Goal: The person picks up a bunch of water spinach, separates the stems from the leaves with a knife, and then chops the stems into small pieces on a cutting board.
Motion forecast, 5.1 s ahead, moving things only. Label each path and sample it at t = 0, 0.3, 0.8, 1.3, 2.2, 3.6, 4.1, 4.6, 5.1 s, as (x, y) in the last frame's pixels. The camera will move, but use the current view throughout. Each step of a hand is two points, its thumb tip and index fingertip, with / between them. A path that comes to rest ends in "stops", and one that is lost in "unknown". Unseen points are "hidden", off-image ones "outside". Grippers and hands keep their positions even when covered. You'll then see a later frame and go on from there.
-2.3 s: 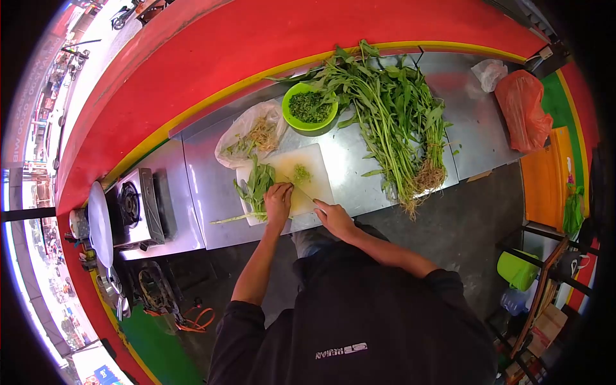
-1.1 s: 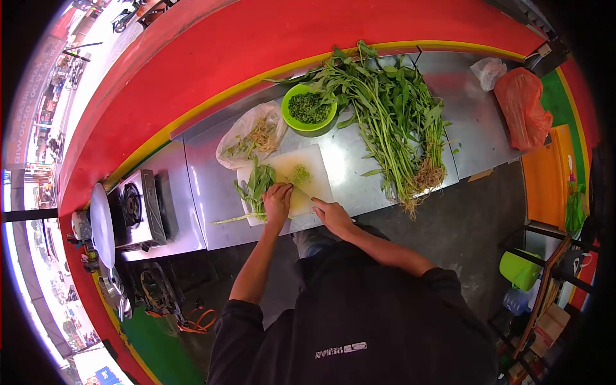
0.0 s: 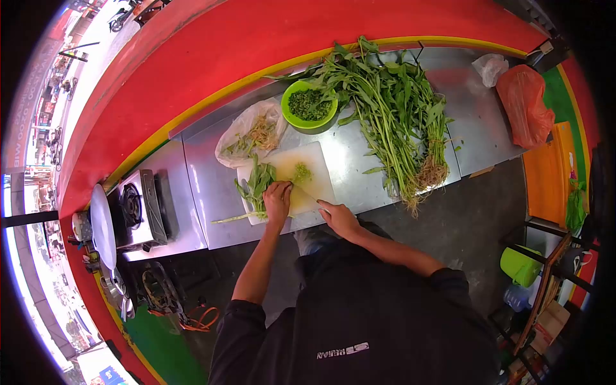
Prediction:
kitchen knife: (313, 198) (311, 195) (310, 195) (312, 196) (310, 194) (312, 190) (314, 193) (326, 200) (312, 205)
right hand: (319, 208)/(318, 199) (318, 206)/(316, 197) (317, 205)/(315, 196) (319, 205)/(317, 196) (317, 204)/(315, 195) (327, 203)/(326, 191) (328, 207)/(328, 195) (334, 210)/(333, 197) (329, 225)/(325, 210)

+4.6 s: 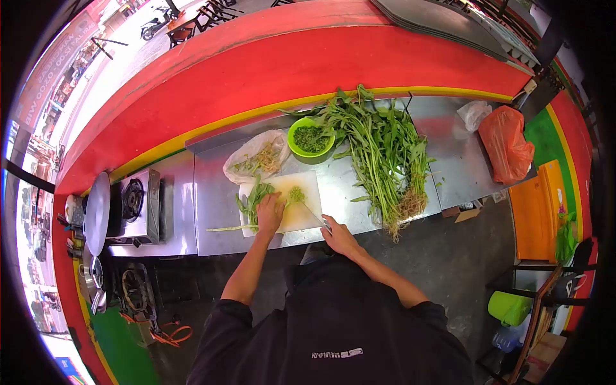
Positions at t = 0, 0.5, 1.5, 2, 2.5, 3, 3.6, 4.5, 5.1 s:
kitchen knife: (316, 217) (303, 220) (302, 215) (302, 216) (300, 215) stops
left hand: (284, 201)/(281, 190) (286, 206)/(288, 201) stops
right hand: (322, 225)/(322, 215) (316, 239)/(314, 226) (313, 234)/(311, 222) (310, 232)/(309, 220) (308, 230)/(306, 218) (306, 228)/(304, 216) stops

